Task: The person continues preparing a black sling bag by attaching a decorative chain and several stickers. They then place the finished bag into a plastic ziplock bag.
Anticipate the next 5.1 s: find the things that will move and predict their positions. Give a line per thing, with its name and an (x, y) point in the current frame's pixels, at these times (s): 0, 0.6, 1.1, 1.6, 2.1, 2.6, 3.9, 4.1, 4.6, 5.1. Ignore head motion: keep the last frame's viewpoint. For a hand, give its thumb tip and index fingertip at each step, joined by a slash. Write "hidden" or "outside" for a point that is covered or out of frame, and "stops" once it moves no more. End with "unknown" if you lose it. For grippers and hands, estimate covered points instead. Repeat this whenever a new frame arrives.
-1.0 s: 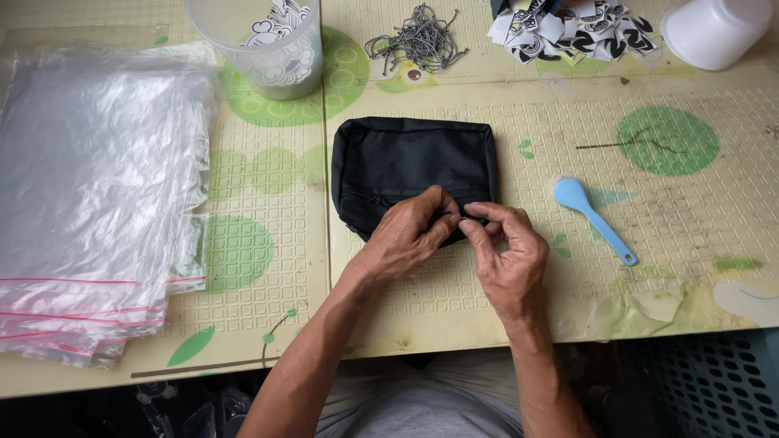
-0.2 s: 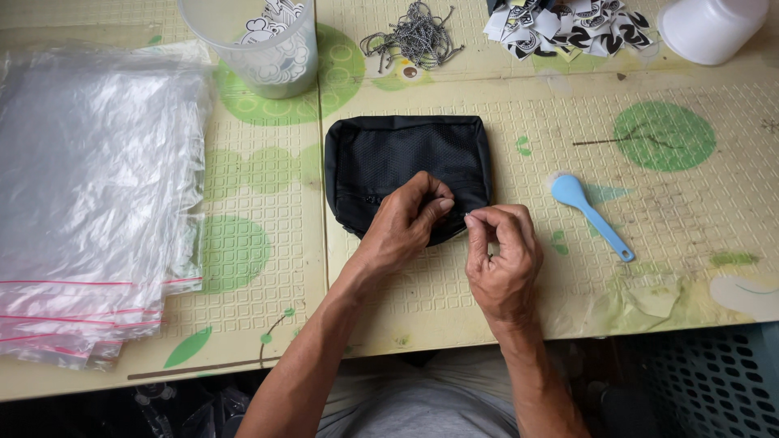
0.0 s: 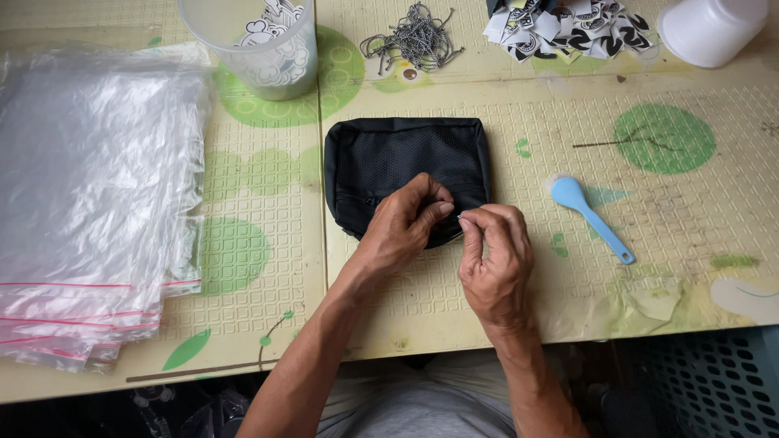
small metal ball chain: (459, 218) (452, 215) hidden hidden hidden hidden (456, 220) (463, 221) (469, 227) (469, 235)
left hand: (450, 207)/(450, 204) (447, 210)/(445, 195) (447, 223)/(449, 192) (446, 224)/(450, 205) (446, 226)/(445, 202) (440, 222)/(433, 198) (447, 229)/(454, 216) stops
right hand: (467, 213)/(465, 214) (458, 214)/(458, 217) (459, 218)/(461, 221) (443, 222)/(456, 227) (452, 223)/(456, 225) (455, 215)/(458, 219) (463, 216)/(462, 217) (473, 217)/(466, 217) (474, 221)/(471, 224) (465, 226)/(465, 231)

